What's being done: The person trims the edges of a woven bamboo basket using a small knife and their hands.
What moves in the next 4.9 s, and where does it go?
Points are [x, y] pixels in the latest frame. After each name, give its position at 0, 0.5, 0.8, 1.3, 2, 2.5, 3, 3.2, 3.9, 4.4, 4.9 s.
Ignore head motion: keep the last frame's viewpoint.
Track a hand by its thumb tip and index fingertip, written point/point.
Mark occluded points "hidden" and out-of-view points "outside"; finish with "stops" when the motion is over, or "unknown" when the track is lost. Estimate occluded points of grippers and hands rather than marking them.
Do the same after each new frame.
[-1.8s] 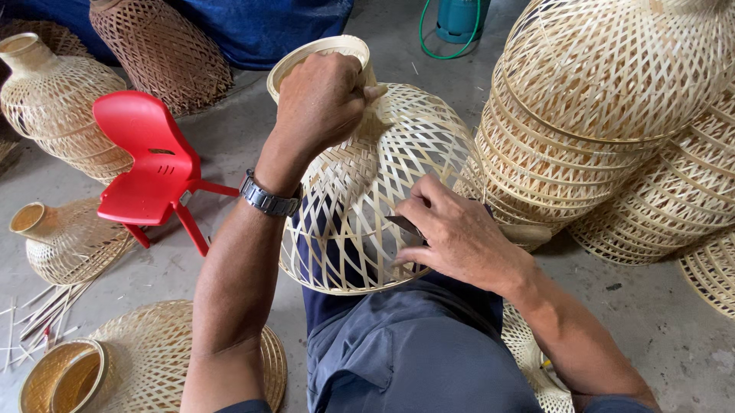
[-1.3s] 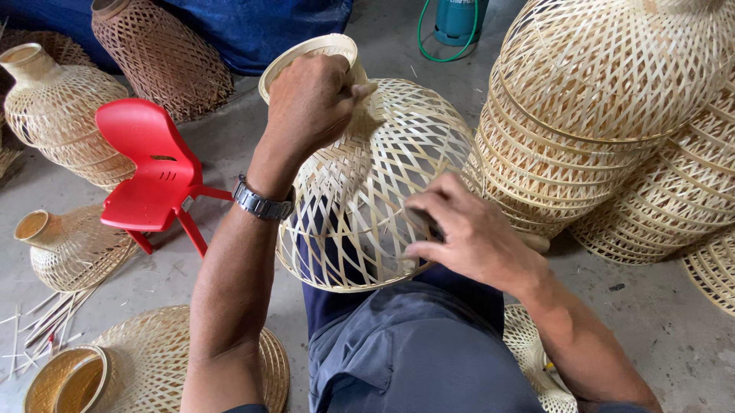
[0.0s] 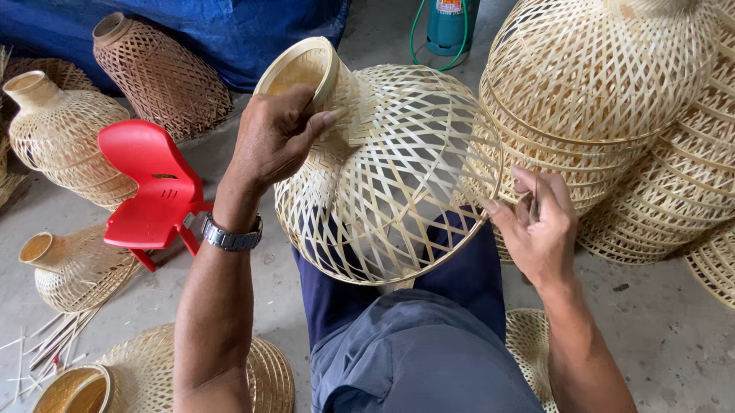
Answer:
woven bamboo basket: [381, 166] [368, 164] [366, 168] [386, 152] [378, 167] [378, 174] [378, 175] [383, 173] [383, 168] [380, 152] [378, 172]
small wooden-handled knife: [534, 212] [488, 217] [484, 227] [505, 234] [469, 225] [460, 227] [533, 242] [511, 238] [492, 243] [505, 206] [504, 199]
left hand: [336, 115]/[312, 121] [356, 122]/[327, 120] [350, 126]/[325, 123] [339, 129]/[323, 113] [366, 95]/[344, 97] [371, 102]/[346, 108] [341, 119]/[324, 115] [342, 119]/[317, 121] [342, 102]/[330, 107] [331, 110]/[316, 113] [318, 128]/[309, 115]
right hand: [487, 201]/[505, 172] [433, 237]/[413, 209] [436, 225]/[438, 193] [479, 205]/[500, 171] [400, 255]/[402, 208] [394, 250]/[399, 209] [490, 190]/[520, 159] [485, 203]/[503, 172] [400, 262]/[401, 203] [465, 192]/[484, 164] [459, 209]/[482, 158]

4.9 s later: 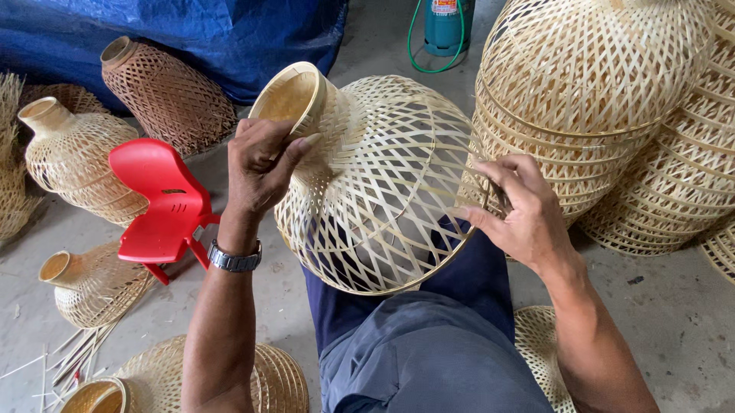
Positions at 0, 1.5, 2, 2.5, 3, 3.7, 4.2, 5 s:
woven bamboo basket: [373, 181] [404, 164] [397, 149] [376, 135] [364, 129] [380, 123] [377, 128] [371, 152]
small wooden-handled knife: [501, 202] [512, 225] [514, 221] [488, 265] [507, 236] [503, 195] [487, 216] [498, 185]
left hand: [312, 141]/[303, 130] [316, 172]/[318, 173] [323, 178]/[326, 171] [326, 188]/[326, 187] [328, 209]/[325, 206] [354, 225]/[347, 221] [304, 198]/[310, 184] [292, 207]/[297, 196]
right hand: [456, 214]/[476, 162] [474, 196]/[494, 150] [476, 200]/[494, 162] [479, 220]/[469, 222] [495, 196]/[493, 183] [492, 158]/[487, 155] [469, 195]/[470, 188] [458, 173]/[461, 151]

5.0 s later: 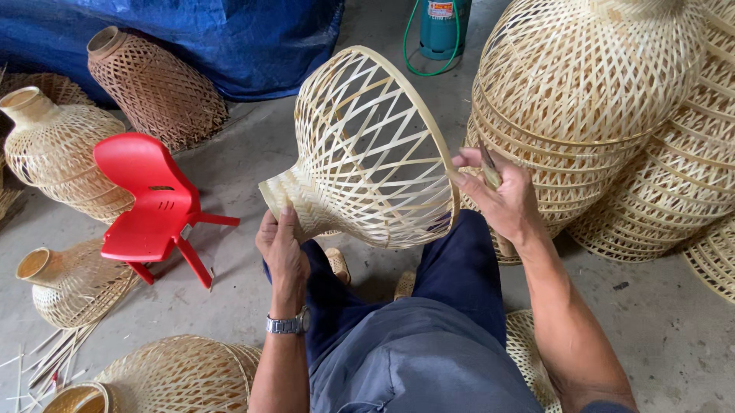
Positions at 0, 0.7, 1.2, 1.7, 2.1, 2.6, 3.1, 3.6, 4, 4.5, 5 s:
woven bamboo basket: [367, 153] [375, 161] [376, 165] [370, 169] [370, 168] [371, 168] [372, 170] [377, 170] [370, 176] [367, 177] [363, 180]
small wooden-handled knife: [495, 189] [480, 192] [479, 199] [475, 208] [479, 208] [481, 212] [477, 210] [484, 215] [483, 220] [480, 221] [472, 222]
left hand: [285, 207]/[291, 196] [287, 209]/[293, 199] [284, 213]/[289, 201] [279, 208]/[283, 198] [280, 208]/[285, 199] [278, 204]/[283, 195] [277, 201]/[281, 193] [280, 195]/[285, 187] [275, 191]/[281, 186] [272, 191]/[277, 185] [268, 194]/[272, 186]
right hand: [456, 176]/[459, 154] [446, 174]/[455, 185] [450, 190]/[450, 198] [443, 201]/[446, 178] [449, 196]/[464, 157] [450, 203]/[463, 160] [440, 210]/[455, 162] [450, 222]/[466, 158] [455, 213]/[452, 175] [442, 217]/[459, 166] [434, 231]/[435, 197]

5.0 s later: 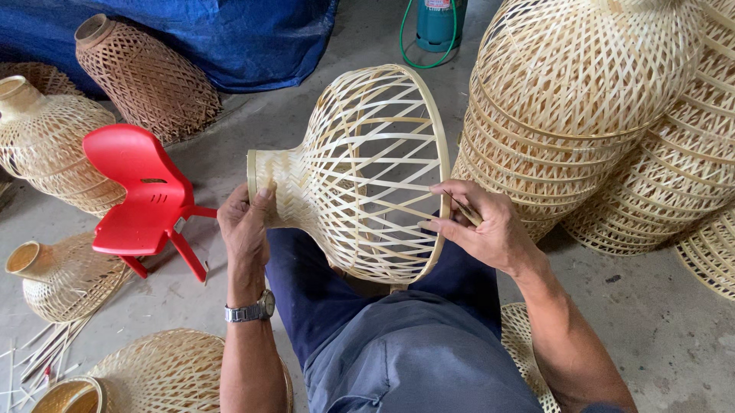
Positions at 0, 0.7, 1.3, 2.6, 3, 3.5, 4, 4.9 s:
woven bamboo basket: [362, 176] [364, 176] [362, 166] [359, 156] [358, 157] [357, 165] [358, 173] [360, 177]
left hand: [264, 189]/[269, 181] [265, 189]/[271, 181] [263, 196]/[267, 184] [259, 180]/[261, 179] [259, 180]/[259, 178] [260, 181]/[264, 183] [264, 186]/[267, 188] [266, 172]/[269, 174]
right hand: [433, 227]/[435, 193] [435, 225]/[438, 200] [436, 220]/[439, 181] [428, 227]/[434, 188] [428, 226]/[432, 198] [430, 220]/[436, 193] [444, 209]/[455, 169] [433, 212]/[435, 180]

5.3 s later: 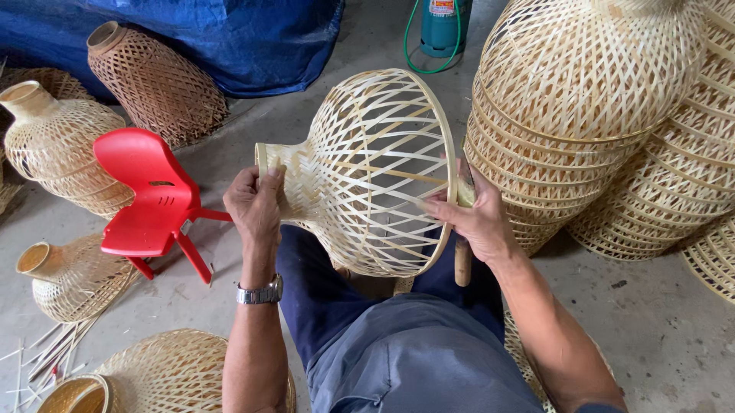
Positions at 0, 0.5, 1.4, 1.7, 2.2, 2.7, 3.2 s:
woven bamboo basket: [369, 174] [360, 172] [358, 163] [355, 160] [355, 163] [359, 157] [359, 133]
small wooden-handled knife: [464, 218] [473, 218] [473, 211] [475, 208] [460, 224] [465, 219] [483, 201]
left hand: [273, 168]/[275, 170] [264, 168]/[266, 170] [262, 172]/[265, 174] [267, 170]/[267, 172] [268, 173]/[270, 176] [274, 173]/[275, 170] [266, 180]/[261, 177]
right hand: [431, 207]/[440, 160] [455, 196]/[443, 177] [450, 193]/[444, 186] [431, 192]/[450, 165] [396, 232]/[412, 177] [399, 226]/[412, 168] [443, 193]/[456, 157]

